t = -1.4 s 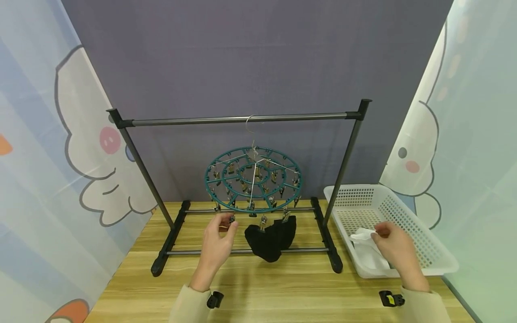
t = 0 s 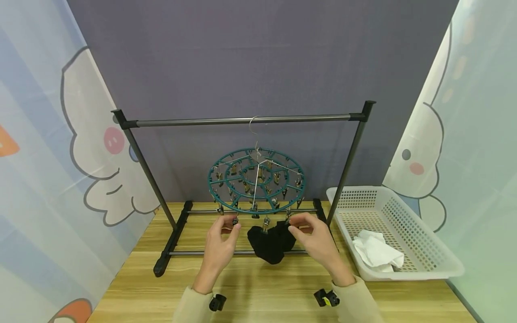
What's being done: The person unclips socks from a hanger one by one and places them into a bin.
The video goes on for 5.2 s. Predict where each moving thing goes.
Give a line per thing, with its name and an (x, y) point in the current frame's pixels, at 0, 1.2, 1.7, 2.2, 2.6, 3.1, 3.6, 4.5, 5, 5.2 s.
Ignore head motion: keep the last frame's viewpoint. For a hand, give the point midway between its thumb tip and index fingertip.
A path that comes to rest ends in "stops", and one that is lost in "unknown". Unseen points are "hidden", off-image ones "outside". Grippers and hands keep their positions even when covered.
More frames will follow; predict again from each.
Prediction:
black sock: (267, 245) (267, 247) (267, 250) (266, 253) (268, 256) (267, 257) (264, 257) (259, 261) (270, 261) (275, 260)
right hand: (290, 228) (268, 240) (267, 243) (265, 245) (265, 248) (264, 249) (262, 245) (259, 252) (270, 253) (276, 251)

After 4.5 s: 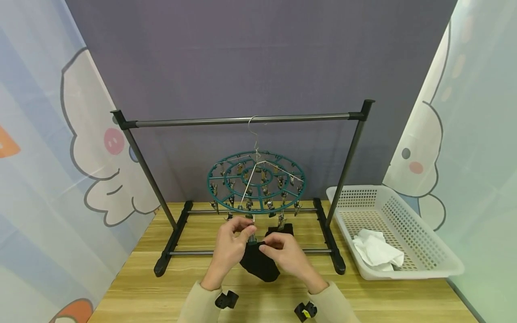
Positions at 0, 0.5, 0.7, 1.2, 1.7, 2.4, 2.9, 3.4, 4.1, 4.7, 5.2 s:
black sock: (259, 261) (270, 261) (275, 260) (289, 253) (304, 247) (327, 234) (356, 226) (372, 238) (384, 245) (386, 252) (386, 252)
left hand: (254, 230) (251, 228) (249, 228) (244, 227) (237, 224) (232, 222) stops
right hand: (259, 252) (270, 253) (276, 251) (292, 243) (309, 237) (337, 222) (370, 214) (387, 225) (407, 234) (396, 231) (352, 220)

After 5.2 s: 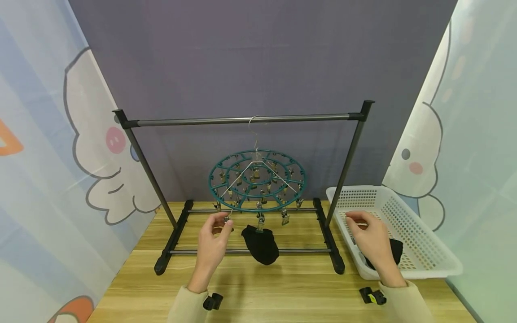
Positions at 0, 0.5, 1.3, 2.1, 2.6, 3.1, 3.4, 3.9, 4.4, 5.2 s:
black sock: (262, 245) (262, 245) (259, 243) (261, 250) (261, 253) (264, 256) (266, 257) (265, 258) (263, 258) (269, 260)
left hand: (228, 221) (228, 221) (229, 222) (227, 219) (225, 219) (254, 228) (263, 224) (267, 227) (265, 229) (259, 227)
right hand: (350, 219) (303, 228) (268, 243) (266, 246) (266, 246) (266, 247) (268, 249) (266, 250) (264, 248) (270, 253)

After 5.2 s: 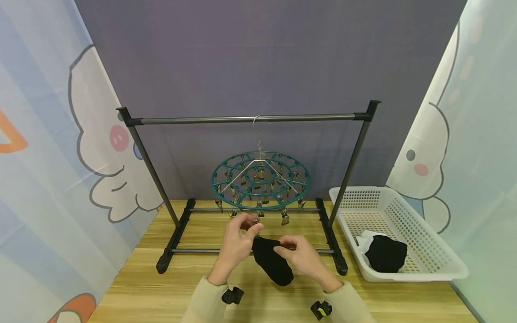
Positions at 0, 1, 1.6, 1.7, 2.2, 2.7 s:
black sock: (273, 261) (298, 248) (324, 235) (329, 232) (359, 222) (377, 232)
left hand: (262, 227) (253, 221) (250, 220) stops
right hand: (273, 254) (305, 242) (335, 225) (341, 223) (376, 213) (393, 220)

